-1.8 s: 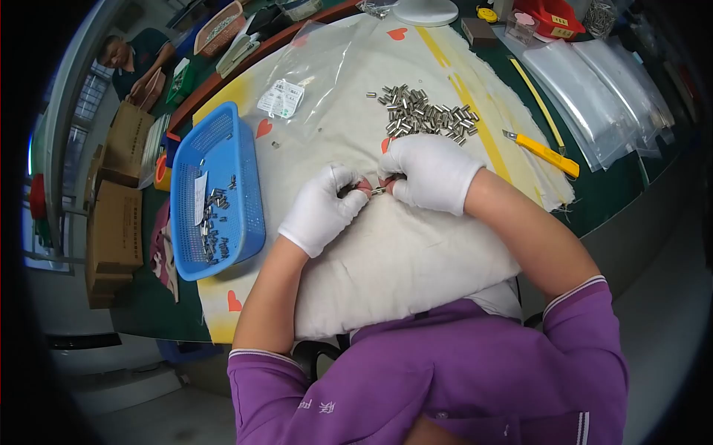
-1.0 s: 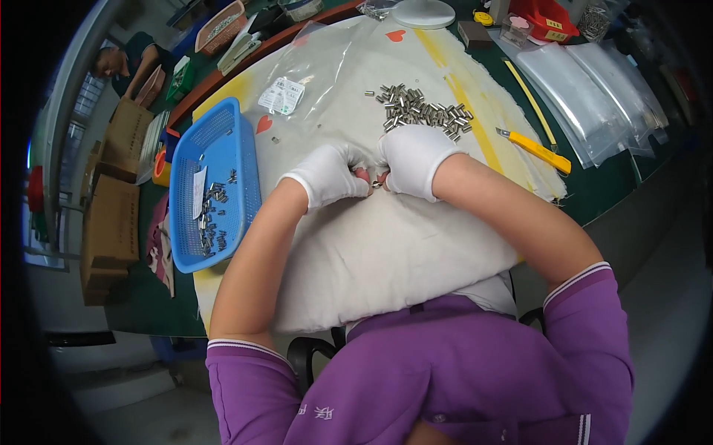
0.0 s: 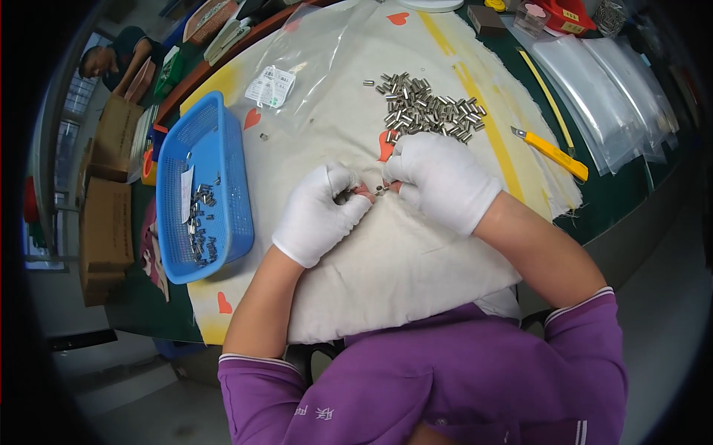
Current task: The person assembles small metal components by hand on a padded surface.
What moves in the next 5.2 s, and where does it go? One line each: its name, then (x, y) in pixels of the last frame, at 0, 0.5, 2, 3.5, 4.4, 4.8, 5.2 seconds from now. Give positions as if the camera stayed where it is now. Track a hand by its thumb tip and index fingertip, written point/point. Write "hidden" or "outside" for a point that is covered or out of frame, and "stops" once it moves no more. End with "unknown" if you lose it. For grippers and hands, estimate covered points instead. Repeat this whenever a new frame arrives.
thin metal rod: (384, 188) (383, 196) (376, 188) (389, 107) (377, 100) (375, 108) (352, 164)
small silver metal sleeve: hidden hidden hidden hidden (381, 156) (367, 163) (353, 170)
left hand: (363, 200)/(354, 199) (363, 203)/(361, 197) (361, 191)/(359, 184) (201, 170)/(198, 166) (369, 158)/(363, 153) (360, 159)/(358, 151) (349, 173)/(350, 164)
right hand: (403, 185)/(395, 176) (405, 193)/(397, 184) (398, 185)/(388, 180) (407, 114)/(404, 106) (402, 102)/(402, 96) (399, 110)/(399, 103) (376, 157)/(378, 151)

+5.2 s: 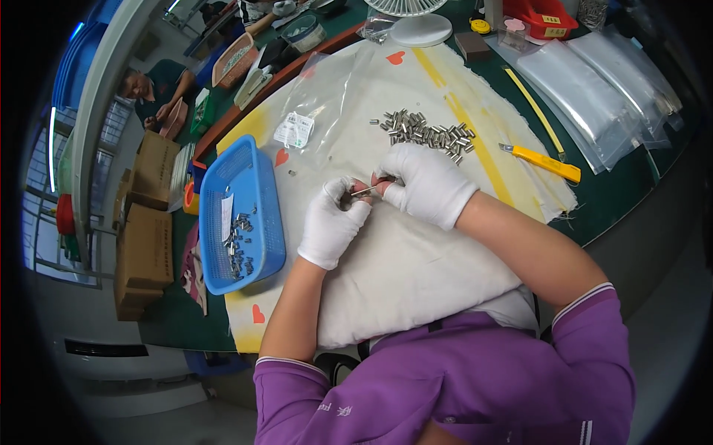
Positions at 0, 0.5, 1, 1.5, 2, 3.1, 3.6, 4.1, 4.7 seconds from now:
thin metal rod: (363, 191) (378, 209) (380, 209) (381, 207) (380, 207) (374, 202) (384, 215) (384, 213) (377, 207)
small silver metal sleeve: (367, 197) (377, 212) (379, 210) (377, 208) (378, 207) (371, 204) (381, 215) (381, 213) hidden
left hand: (364, 200)/(364, 192) (381, 215)/(375, 206) (364, 213)/(362, 208) (369, 210)/(363, 207) (366, 214)/(359, 206) (360, 207)/(354, 208) (368, 221)/(366, 218) (372, 219)/(368, 211) (353, 202)/(346, 194)
right hand: (383, 185)/(385, 179) (394, 203)/(398, 196) (395, 202)/(400, 198) (395, 199)/(391, 200) (392, 196)/(392, 196) (391, 201)/(390, 196) (401, 210)/(398, 205) (397, 206)/(394, 206) (398, 202)/(393, 197)

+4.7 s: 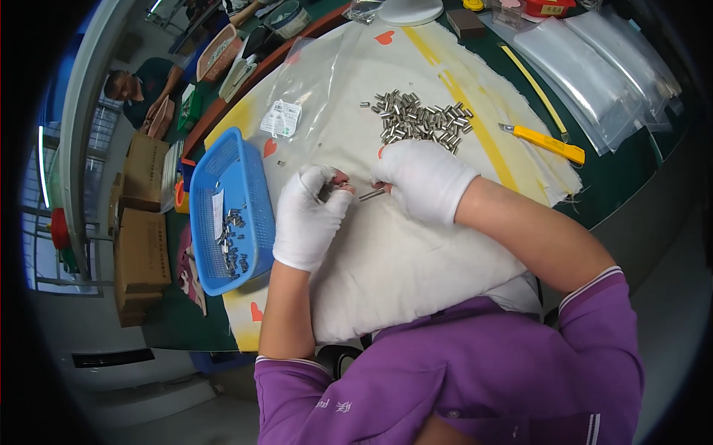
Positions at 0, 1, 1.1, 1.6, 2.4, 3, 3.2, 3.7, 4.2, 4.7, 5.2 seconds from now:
thin metal rod: (372, 195) (376, 121) (364, 144) (376, 200) (386, 196) (394, 193) (389, 193) (392, 192) (397, 198) stops
small silver metal sleeve: hidden hidden hidden (379, 201) (383, 197) (392, 194) (388, 193) (389, 193) (393, 199) stops
left hand: (347, 190)/(339, 183) (362, 179)/(359, 171) (357, 191)/(351, 182) (380, 206)/(374, 193) (373, 202)/(370, 196) (378, 209)/(369, 196) (375, 204)/(371, 197) (374, 201)/(374, 193) (376, 206)/(373, 202) (378, 209)/(371, 198) (385, 202)/(379, 194)
right hand: (395, 188)/(388, 183) (395, 128)/(392, 120) (389, 142)/(384, 135) (391, 195)/(388, 187) (402, 190)/(397, 184) (411, 199)/(404, 182) (410, 190)/(410, 182) (405, 192)/(406, 185) (406, 194)/(403, 190) (409, 191)/(404, 185) (402, 196)/(400, 189)

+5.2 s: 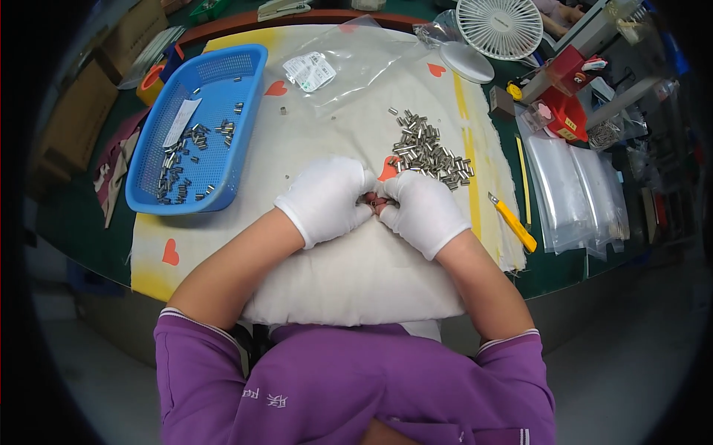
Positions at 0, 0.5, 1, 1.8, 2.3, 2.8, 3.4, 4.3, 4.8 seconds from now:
thin metal rod: (379, 202) (397, 142) (402, 127) (346, 193) (353, 200) (356, 200) (352, 196) (324, 164) (314, 151)
small silver metal sleeve: hidden hidden (378, 151) (362, 179) (351, 198) (352, 201) (349, 195) hidden hidden
left hand: (365, 203)/(362, 193) (217, 118)/(216, 103) (374, 160)/(374, 151) (347, 201)/(344, 189) (337, 199)/(336, 190) (344, 195)/(342, 190) (340, 200)/(339, 192) (314, 165)/(318, 159) (304, 153)/(307, 148)
right hand: (383, 205)/(383, 199) (412, 155)/(413, 152) (419, 140)/(417, 135) (367, 199)/(372, 193) (373, 200)/(374, 198) (376, 199)/(371, 197) (375, 198)/(371, 196) (466, 240)/(487, 238) (481, 232)/(503, 237)

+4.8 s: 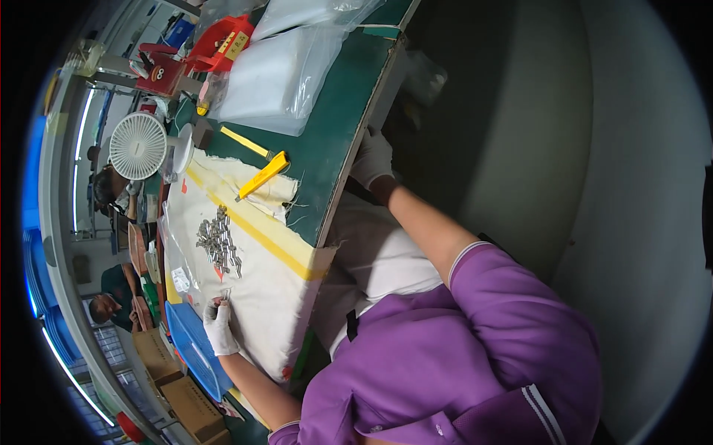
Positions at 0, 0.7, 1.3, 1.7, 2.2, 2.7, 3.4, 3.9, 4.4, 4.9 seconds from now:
thin metal rod: (225, 295) (215, 289) hidden hidden hidden (231, 306) (226, 302) (241, 295) (245, 296) (249, 292)
small silver metal sleeve: hidden hidden hidden hidden hidden hidden (226, 304) (241, 297) (245, 298) (248, 295)
left hand: (224, 302)/(221, 299) (213, 298)/(211, 295) (196, 303)/(196, 299) (179, 322)/(177, 316) (185, 319)/(183, 314) (229, 315)/(223, 311) (220, 304)/(232, 300) (241, 306)/(240, 300) (244, 303)/(241, 303) (244, 301)/(245, 296)
right hand: (340, 153)/(353, 125) (379, 185)/(382, 186) (379, 203)/(379, 204) (365, 180)/(362, 181) (383, 185)/(381, 185) (427, 98)/(422, 93) (227, 293)/(224, 291) (241, 285)/(236, 287) (246, 287)/(244, 289) (250, 281)/(248, 284)

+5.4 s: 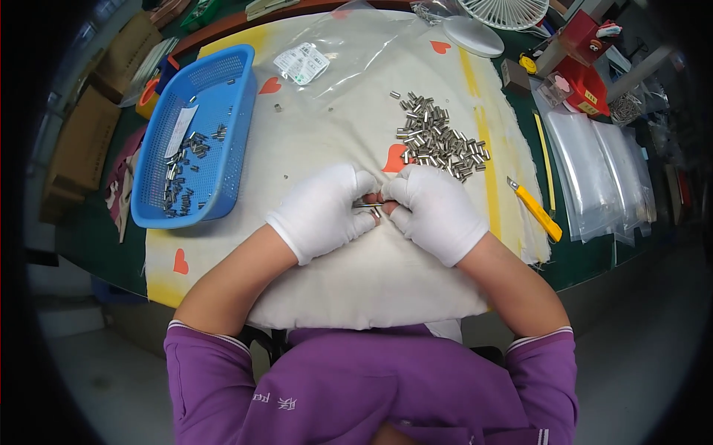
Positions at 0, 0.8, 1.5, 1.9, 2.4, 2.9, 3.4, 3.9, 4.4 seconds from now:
thin metal rod: (369, 206) (401, 154) (427, 133) (424, 135) (388, 181) (375, 207) (380, 208) stops
small silver metal sleeve: hidden hidden hidden hidden (364, 201) (377, 207) stops
left hand: (373, 219)/(373, 200) (206, 108)/(199, 105) (391, 163)/(394, 151) (371, 147)/(366, 142) (373, 214)/(363, 201) (387, 218)/(374, 202) (359, 207)/(357, 200) (363, 212)/(359, 202) (362, 213)/(362, 195)
right hand: (392, 205)/(389, 203) (421, 161)/(427, 153) (448, 139)/(446, 128) (440, 143)/(441, 134) (407, 177)/(408, 172) (399, 208)/(398, 202) (398, 210)/(400, 206) (404, 209)/(397, 207) (405, 206)/(401, 201)

